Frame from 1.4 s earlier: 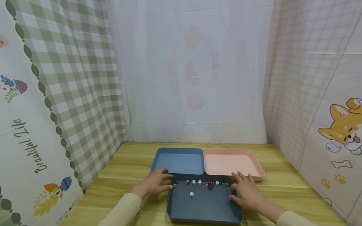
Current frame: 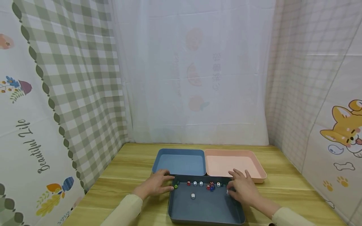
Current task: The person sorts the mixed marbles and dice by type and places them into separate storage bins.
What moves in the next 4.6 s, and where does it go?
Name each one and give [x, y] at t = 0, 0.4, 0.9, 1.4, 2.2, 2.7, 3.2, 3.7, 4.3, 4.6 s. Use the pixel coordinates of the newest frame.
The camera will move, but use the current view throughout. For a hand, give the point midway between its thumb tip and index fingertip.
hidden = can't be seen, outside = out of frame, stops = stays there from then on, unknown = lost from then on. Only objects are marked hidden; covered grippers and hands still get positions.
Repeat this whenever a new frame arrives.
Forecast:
white die: [228, 192] [231, 179] [236, 167] [231, 164] [221, 166] stops
right hand: [233, 195] [237, 181] [241, 170] [236, 167] [236, 163] [235, 163] [229, 161] [218, 160] [206, 167] [201, 173]

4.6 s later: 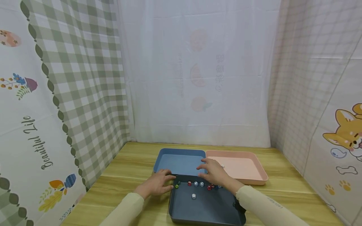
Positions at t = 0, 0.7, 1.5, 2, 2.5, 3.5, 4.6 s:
white die: [193, 196] [193, 196] [193, 196] [193, 196] [195, 194] [204, 178] [232, 166]
right hand: [202, 174] [196, 190] [198, 199] [198, 201] [200, 198] [208, 181] [237, 168]

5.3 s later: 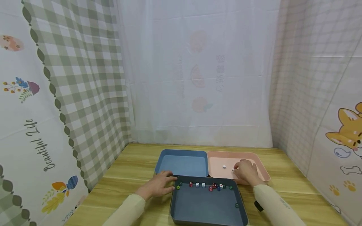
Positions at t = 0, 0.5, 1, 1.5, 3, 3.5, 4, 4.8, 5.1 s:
white die: [221, 186] [221, 186] [221, 186] [221, 186] [221, 186] [220, 185] [223, 179] [229, 171] [233, 169]
right hand: [239, 172] [237, 168] [238, 169] [232, 169] [226, 190] [225, 189] [228, 182] [234, 174] [238, 172]

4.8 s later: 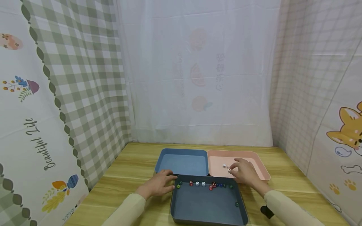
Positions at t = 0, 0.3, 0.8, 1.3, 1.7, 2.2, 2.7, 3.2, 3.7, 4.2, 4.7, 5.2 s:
white die: [230, 170] [233, 168] [237, 167] [237, 166] [236, 169] stops
left hand: [179, 184] [179, 184] [179, 184] [179, 184] [179, 184] [179, 184] [179, 184] [180, 180] [186, 177] [200, 176] [223, 183] [236, 193]
right hand: [234, 173] [238, 171] [242, 169] [243, 168] [245, 165] [240, 168] [239, 177] [240, 186] stops

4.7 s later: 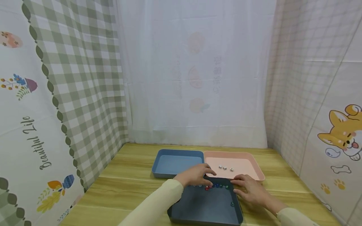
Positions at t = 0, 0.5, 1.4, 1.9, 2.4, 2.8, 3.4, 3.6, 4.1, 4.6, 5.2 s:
dark green marble: [232, 204] [232, 204] [232, 204] [232, 204] [228, 199] [224, 192] [210, 171] [204, 165] [191, 156] [180, 153] [175, 158]
left hand: [219, 183] [231, 193] [236, 205] [236, 207] [232, 201] [228, 196] [214, 175] [208, 167] [194, 158] [183, 155] [178, 160]

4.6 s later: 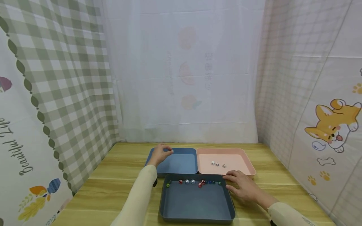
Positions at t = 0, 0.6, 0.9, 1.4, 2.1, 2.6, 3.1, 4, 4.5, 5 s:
dark green marble: [173, 151] [168, 156] hidden hidden hidden hidden hidden hidden hidden hidden
left hand: [176, 153] [171, 158] [171, 157] [171, 156] [175, 159] [176, 164] [175, 172] [172, 186] stops

